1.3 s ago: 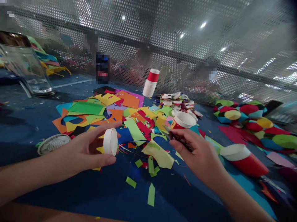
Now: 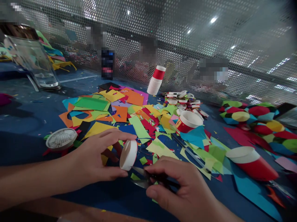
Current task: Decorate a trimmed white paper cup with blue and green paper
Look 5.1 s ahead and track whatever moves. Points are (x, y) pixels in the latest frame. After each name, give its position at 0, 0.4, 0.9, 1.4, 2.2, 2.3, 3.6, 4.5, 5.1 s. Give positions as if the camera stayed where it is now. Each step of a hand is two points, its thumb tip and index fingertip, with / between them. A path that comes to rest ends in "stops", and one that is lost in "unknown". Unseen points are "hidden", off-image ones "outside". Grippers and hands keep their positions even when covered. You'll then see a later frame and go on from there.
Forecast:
trimmed white paper cup base: (129, 155) (129, 154) (130, 157) (130, 159) (129, 159) (129, 159) (128, 158) (128, 160) (128, 162)
dark-handled thread snips: (152, 178) (153, 178) (150, 176) (150, 176) (147, 177) (147, 177) (150, 184) (154, 183) (155, 187)
left hand: (127, 169)/(134, 139) (125, 169)/(135, 139) (125, 169)/(136, 142) (123, 168)/(139, 144) (123, 166)/(137, 144) (125, 165)/(137, 142) (118, 162)/(136, 143) (121, 163)/(137, 145) (121, 165)/(135, 147)
right hand: (141, 188)/(140, 176) (141, 186)/(141, 179) (142, 178)/(144, 182) (142, 179)/(145, 185) (140, 178)/(146, 186) (140, 179)/(146, 186) (154, 193)/(138, 169) (157, 188)/(144, 171) (157, 190)/(145, 181)

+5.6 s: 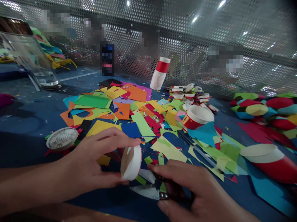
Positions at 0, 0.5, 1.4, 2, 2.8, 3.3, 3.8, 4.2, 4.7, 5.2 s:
trimmed white paper cup base: (131, 163) (132, 162) (132, 163) (132, 164) (131, 161) (131, 161) (134, 165) stops
dark-handled thread snips: (162, 187) (163, 181) (154, 180) (155, 181) (171, 187) (170, 188) (166, 175) (164, 165) (160, 166) (164, 165)
pointed light green paper strip: (163, 188) (163, 188) (163, 188) (163, 188) (163, 188) (163, 204) (148, 195) (149, 182) (144, 185) (149, 177)
left hand: (123, 169)/(140, 146) (126, 171)/(142, 145) (128, 173)/(143, 146) (125, 171)/(143, 148) (128, 174)/(140, 146) (128, 174)/(141, 147) (130, 181)/(141, 149) (132, 191)/(140, 153) (130, 186)/(144, 152) (130, 188)/(142, 150)
right hand: (163, 198)/(145, 186) (151, 194)/(150, 192) (145, 183)/(152, 191) (145, 183)/(152, 192) (173, 202)/(173, 197) (177, 199)/(178, 197) (154, 199)/(159, 193) (150, 188)/(157, 181) (144, 192)/(155, 187) (151, 182)/(161, 180)

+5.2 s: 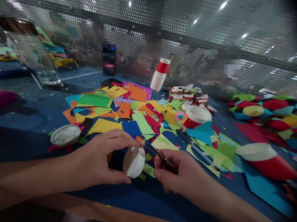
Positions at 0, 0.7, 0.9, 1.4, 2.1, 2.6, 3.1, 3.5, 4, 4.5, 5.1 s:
trimmed white paper cup base: (134, 162) (133, 158) (132, 155) (133, 161) (132, 160) (132, 159) (130, 158) (125, 155) (130, 161) (139, 172) (138, 175)
dark-handled thread snips: (163, 160) (160, 183) (155, 174) (152, 172) (151, 172) (152, 173) (151, 172) (151, 172) (161, 163) (161, 171) (160, 173)
left hand: (130, 182)/(143, 146) (131, 176)/(142, 141) (130, 172)/(141, 138) (127, 168)/(143, 145) (127, 166)/(143, 145) (122, 162)/(143, 146) (119, 161)/(141, 146) (132, 173)/(123, 142) (129, 160)/(129, 165) (134, 170)/(133, 162) (128, 165)/(134, 162)
right hand: (151, 176)/(160, 174) (158, 201)/(151, 188) (155, 185)/(152, 180) (148, 178)/(152, 182) (143, 176)/(157, 184) (140, 183)/(157, 184) (138, 177)/(157, 182) (137, 190)/(145, 182) (142, 175)/(145, 154) (140, 178)/(153, 179) (138, 179)/(153, 181)

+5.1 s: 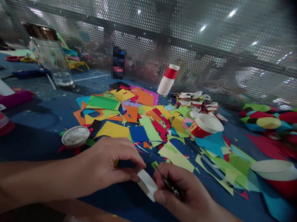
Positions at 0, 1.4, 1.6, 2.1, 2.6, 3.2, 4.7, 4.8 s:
trimmed white paper cup base: (148, 185) (143, 163) (139, 165) (139, 168) (139, 175) (142, 178) (139, 174) (140, 174)
dark-handled thread snips: (171, 186) (174, 166) (168, 171) (164, 177) (163, 183) (162, 185) (164, 182) (164, 181)
left hand: (136, 173)/(143, 171) (139, 164)/(144, 153) (138, 162)/(148, 136) (140, 176)/(151, 139) (135, 180)/(142, 126) (138, 186)/(144, 134) (130, 166)/(131, 175) (129, 166)/(131, 176)
right hand: (148, 191)/(162, 194) (156, 181)/(158, 165) (162, 175)/(163, 168) (151, 184)/(156, 179) (149, 188)/(157, 185) (153, 189)/(161, 191) (152, 188)/(155, 181) (152, 188)/(155, 180)

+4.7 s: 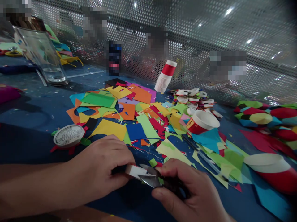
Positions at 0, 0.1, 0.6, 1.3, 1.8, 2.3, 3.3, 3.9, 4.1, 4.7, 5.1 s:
trimmed white paper cup base: (137, 173) (137, 173) (137, 173) (140, 176) (141, 176) (142, 172) (142, 171) (143, 171) (143, 172) (139, 161) (139, 163)
dark-handled thread snips: (161, 179) (162, 178) (162, 180) (161, 182) (161, 181) (163, 176) (163, 175) (168, 166) (171, 165) (170, 177) (175, 178)
left hand: (127, 164)/(128, 174) (126, 165)/(128, 174) (127, 169)/(129, 177) (123, 170)/(129, 178) (128, 168)/(129, 178) (138, 169)/(140, 176) (138, 168)/(138, 177) (136, 168)/(136, 176) (135, 167)/(135, 178) (134, 158)/(129, 165) (131, 158)/(135, 163)
right hand: (150, 186)/(153, 179) (150, 185)/(153, 177) (149, 186)/(156, 175) (148, 190)/(157, 185) (150, 190)/(156, 183) (158, 186)/(151, 161) (152, 180)/(155, 183) (149, 175)/(162, 174) (151, 174)/(161, 175) (159, 191)/(158, 170) (163, 187)/(158, 168)

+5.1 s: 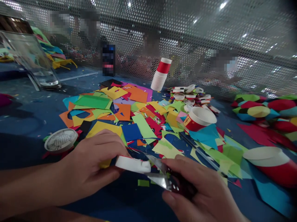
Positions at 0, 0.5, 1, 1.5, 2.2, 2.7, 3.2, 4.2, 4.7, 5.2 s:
trimmed white paper cup base: (133, 165) (133, 169) (133, 171) (133, 170) (133, 171) (133, 170) (136, 177) (134, 180) (134, 179) (133, 178)
dark-handled thread snips: (170, 179) (169, 178) (167, 186) (167, 184) (167, 185) (166, 185) (165, 186) (167, 185) (167, 185) (167, 194)
left hand: (124, 161)/(128, 166) (123, 161)/(129, 168) (125, 164)/(129, 169) (121, 162)/(129, 168) (122, 160)/(130, 169) (117, 161)/(129, 168) (129, 171)/(124, 183) (130, 175)/(125, 185) (129, 172)/(124, 183) (129, 173)/(122, 181)
right hand: (158, 189)/(153, 169) (159, 186)/(153, 175) (152, 200)/(157, 192) (164, 193)/(160, 191) (159, 192)/(167, 203) (158, 190)/(164, 199) (152, 200)/(158, 192) (157, 197)/(158, 191) (159, 199)/(160, 194) (161, 210)/(158, 192)

